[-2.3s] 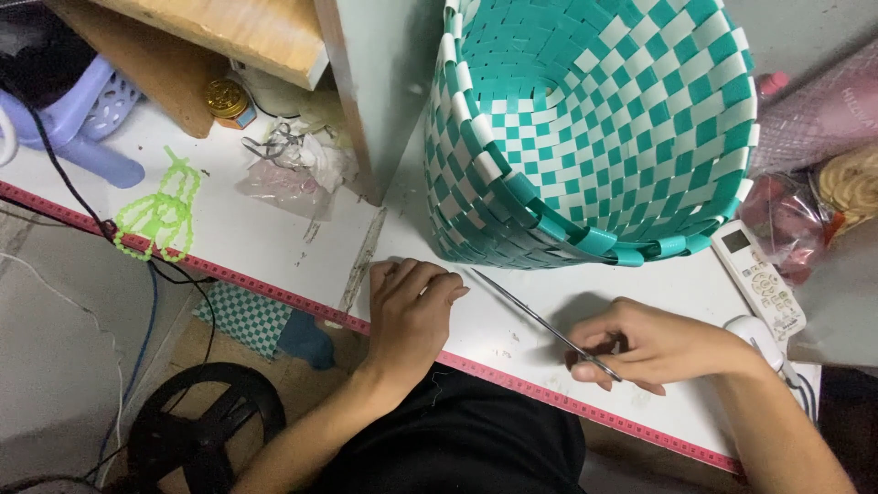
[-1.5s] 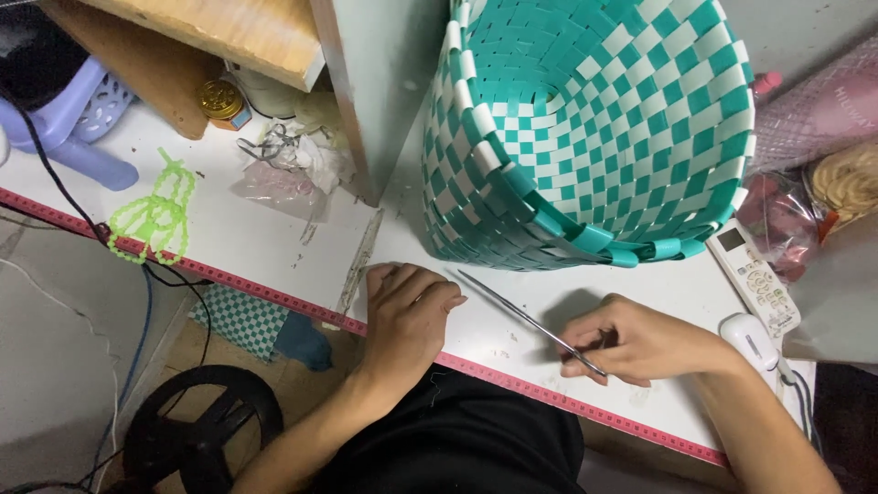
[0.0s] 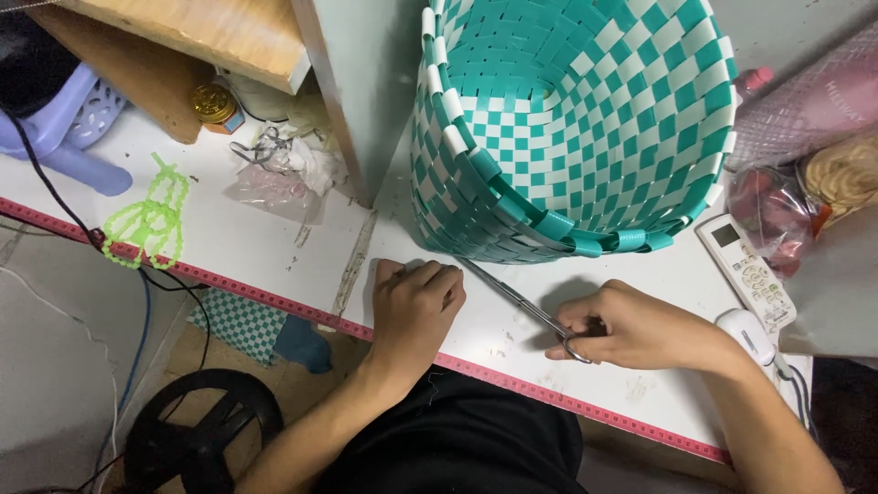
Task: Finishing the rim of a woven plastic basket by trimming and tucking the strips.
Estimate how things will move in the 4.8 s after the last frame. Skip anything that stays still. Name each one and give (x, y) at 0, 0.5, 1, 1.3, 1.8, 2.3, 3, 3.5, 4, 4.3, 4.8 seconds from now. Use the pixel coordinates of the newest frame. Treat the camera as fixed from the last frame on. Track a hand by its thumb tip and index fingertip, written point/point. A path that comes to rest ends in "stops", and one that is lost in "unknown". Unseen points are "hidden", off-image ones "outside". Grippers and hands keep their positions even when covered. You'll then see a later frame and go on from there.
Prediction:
metal scissors: (527, 307) (540, 320) (526, 311) (502, 312) (490, 310) (522, 340) (578, 368) (593, 368) (571, 332) (561, 330) (570, 336)
left hand: (440, 272)/(445, 300) (423, 275)/(418, 284) (425, 254)/(424, 271) (429, 265)/(427, 277) (428, 266)/(425, 274) (446, 270)/(422, 252) (424, 274)/(424, 270) (480, 242)/(485, 254) (456, 274)/(475, 281) (486, 268)/(472, 255) (441, 245)/(461, 259)
right hand: (550, 356)/(604, 343) (568, 374)/(626, 349) (544, 367)/(601, 347) (531, 361)/(565, 364) (511, 359)/(538, 374) (546, 394)/(607, 366) (616, 431)/(658, 397) (631, 429)/(665, 397) (596, 405)/(618, 385) (588, 402)/(603, 385) (599, 408)/(580, 389)

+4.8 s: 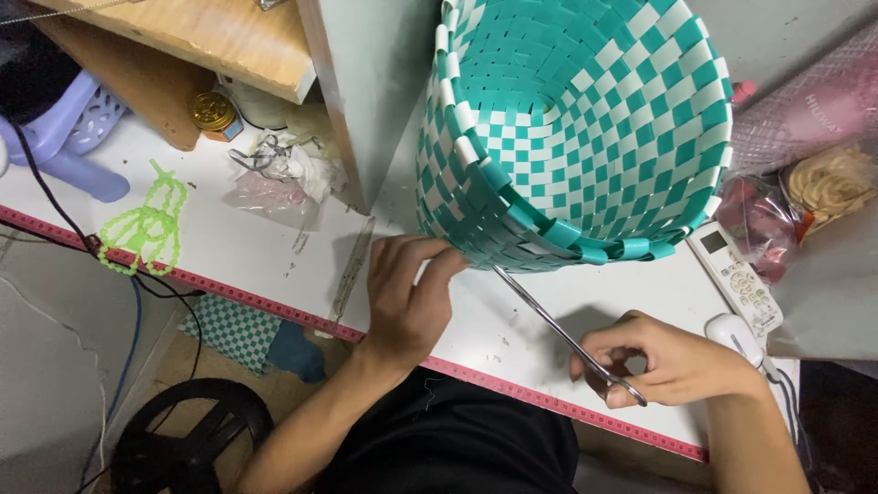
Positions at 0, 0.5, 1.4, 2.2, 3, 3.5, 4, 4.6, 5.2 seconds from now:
teal and white woven plastic basket: (571, 132) (573, 133) (577, 134) (578, 137) (578, 137) (578, 137) (578, 137) (578, 137) (532, 121)
metal scissors: (567, 335) (541, 330) (572, 347) (592, 336) (594, 351) (574, 342) (595, 351) (698, 364) (666, 338)
left hand: (441, 245)/(461, 259) (444, 268)/(445, 265) (484, 250)/(480, 251) (478, 290)/(484, 297) (474, 315)/(485, 329) (481, 324)/(486, 334) (328, 290)/(349, 294) (486, 289)/(471, 273) (501, 207)/(507, 205)
right hand: (596, 404)/(577, 387) (570, 391)/(552, 379) (604, 412)/(597, 393) (638, 412)/(599, 388) (632, 423)/(613, 399) (600, 404)/(603, 396) (652, 423)/(613, 399) (777, 449)/(675, 406) (728, 414)/(672, 382)

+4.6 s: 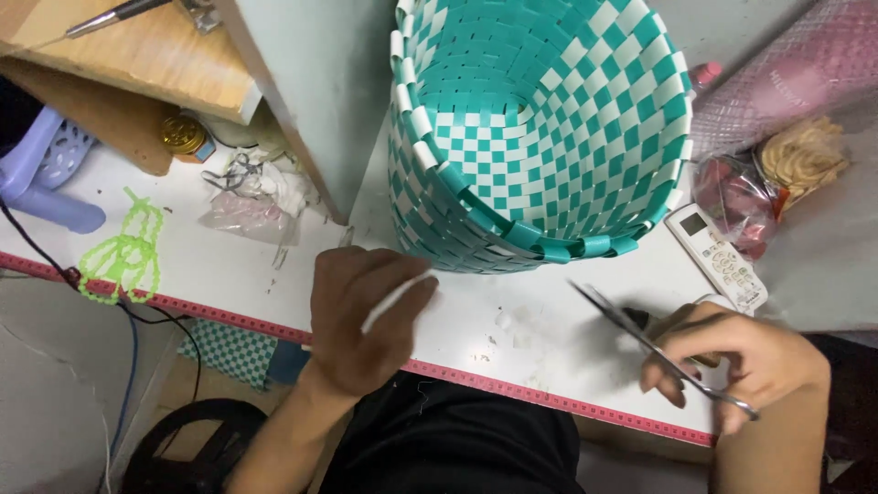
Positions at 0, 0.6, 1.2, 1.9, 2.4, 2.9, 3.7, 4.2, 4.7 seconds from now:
teal and white woven plastic basket: (538, 132) (481, 124) (497, 131) (504, 131) (503, 131) (516, 135) (504, 128) stops
metal scissors: (658, 351) (633, 327) (570, 325) (589, 341) (582, 332) (585, 335) (592, 337) (588, 342) (593, 349)
left hand: (442, 295)/(424, 281) (448, 213)/(451, 211) (436, 233)/(442, 211) (499, 261)/(494, 262) (468, 290)/(461, 285) (486, 262)/(482, 261) (175, 245)/(181, 241) unknown
right hand: (731, 432)/(643, 395) (692, 399)/(644, 370) (622, 395)/(581, 365) (654, 414)/(598, 387) (639, 398)/(597, 371) (644, 401)/(595, 376) (652, 401)/(599, 379) (643, 409)/(596, 386) (650, 416)/(598, 387)

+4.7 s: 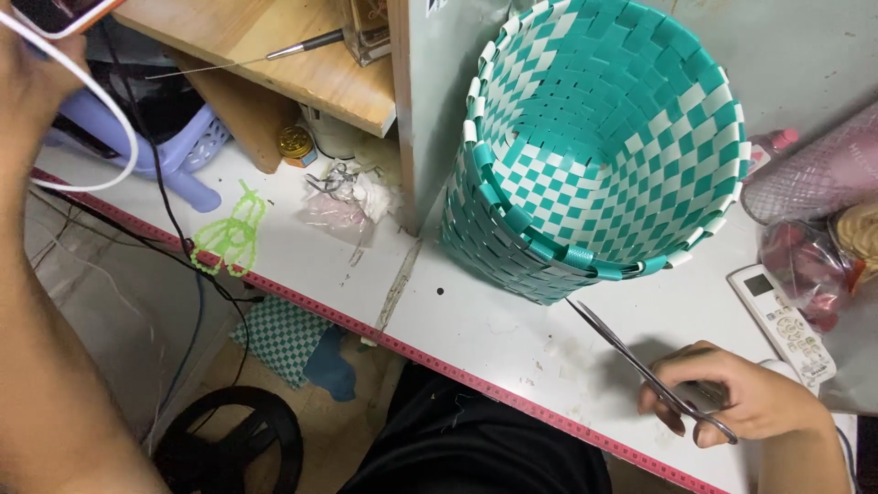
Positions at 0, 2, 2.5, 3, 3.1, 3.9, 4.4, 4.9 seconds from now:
teal and white woven plastic basket: (594, 151) (594, 151) (594, 151) (594, 151) (594, 151) (576, 156) (578, 174) (578, 174)
right hand: (703, 440)/(647, 415) (691, 441)/(638, 416) (690, 441)/(640, 420) (691, 448)/(636, 417) (694, 450)/(638, 418) (662, 432)/(667, 405) (702, 440)/(651, 396) (707, 443)/(654, 397)

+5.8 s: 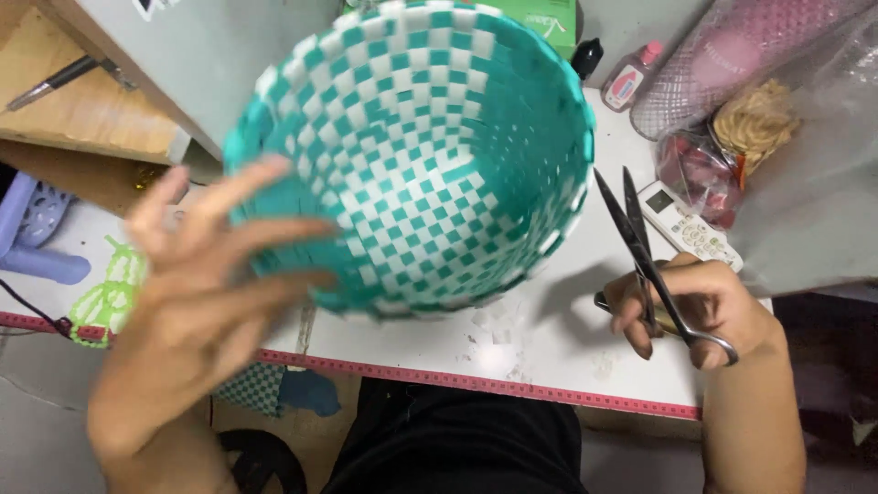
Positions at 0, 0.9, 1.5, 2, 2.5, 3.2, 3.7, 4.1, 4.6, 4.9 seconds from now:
teal and white woven plastic basket: (412, 162) (443, 100) (462, 125) (460, 147) (495, 154) (459, 145) (458, 154) (449, 154) (445, 155) (442, 156)
metal scissors: (648, 263) (642, 206) (734, 173) (734, 162) (774, 134) (723, 151) (725, 203) (744, 222) (709, 253) (700, 248)
left hand: (298, 285)/(338, 285) (409, 123)/(422, 122) (418, 253)/(440, 256) (392, 262)/(409, 279) (415, 289)/(406, 279) (505, 287)/(497, 286) (400, 251)/(413, 243) (405, 228)/(422, 238) (408, 235)/(417, 233) (400, 229)/(411, 222)
right hand: (708, 363)/(621, 322) (637, 298)/(603, 261) (623, 245)/(630, 202) (635, 231)/(643, 187) (679, 207)/(682, 184) (644, 201)/(652, 170) (644, 248)/(664, 193) (652, 269)/(664, 208) (623, 312)/(617, 249) (620, 313)/(613, 251)

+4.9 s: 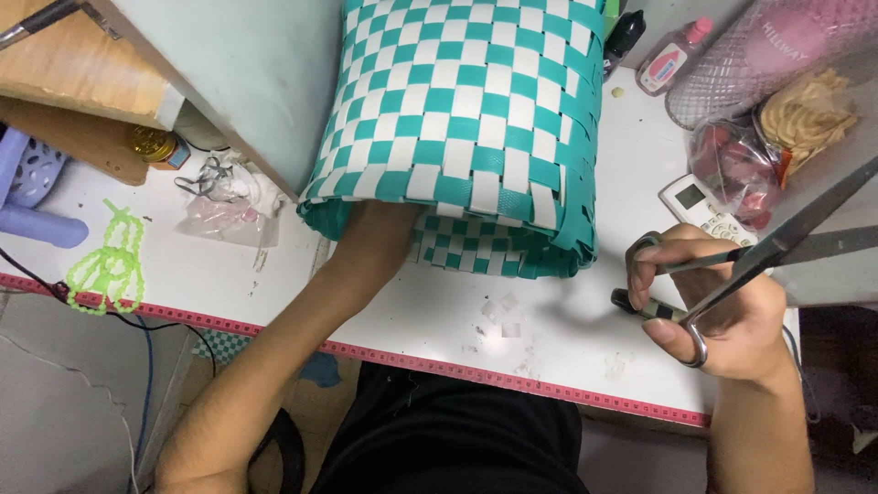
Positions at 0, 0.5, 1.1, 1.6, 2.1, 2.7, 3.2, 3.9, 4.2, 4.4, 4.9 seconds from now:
teal and white woven plastic basket: (460, 133) (456, 132) (460, 134) (472, 139) (480, 145) (480, 160) (484, 158) stops
metal scissors: (755, 261) (745, 258) (700, 299) (476, 304) (496, 291) (503, 313) (503, 311) (518, 309) (514, 302) stops
left hand: (410, 210)/(422, 204) (405, 210)/(417, 203) (393, 215)/(409, 214) (375, 238)/(392, 241) (462, 334)/(444, 282) (463, 325)/(456, 296) (453, 317)/(455, 293) (429, 249)/(442, 264) (414, 252)/(425, 265) (400, 265)/(409, 277) (404, 282)/(413, 294)
right hand: (651, 325)/(649, 255) (642, 324)/(641, 256) (645, 383)/(614, 315) (503, 368)/(513, 357) (496, 327)/(524, 292) (513, 355)/(534, 316) (507, 347)/(535, 313) (518, 348)/(547, 313) (518, 346)/(547, 316) (519, 346)/(551, 319) (516, 345)/(543, 314)

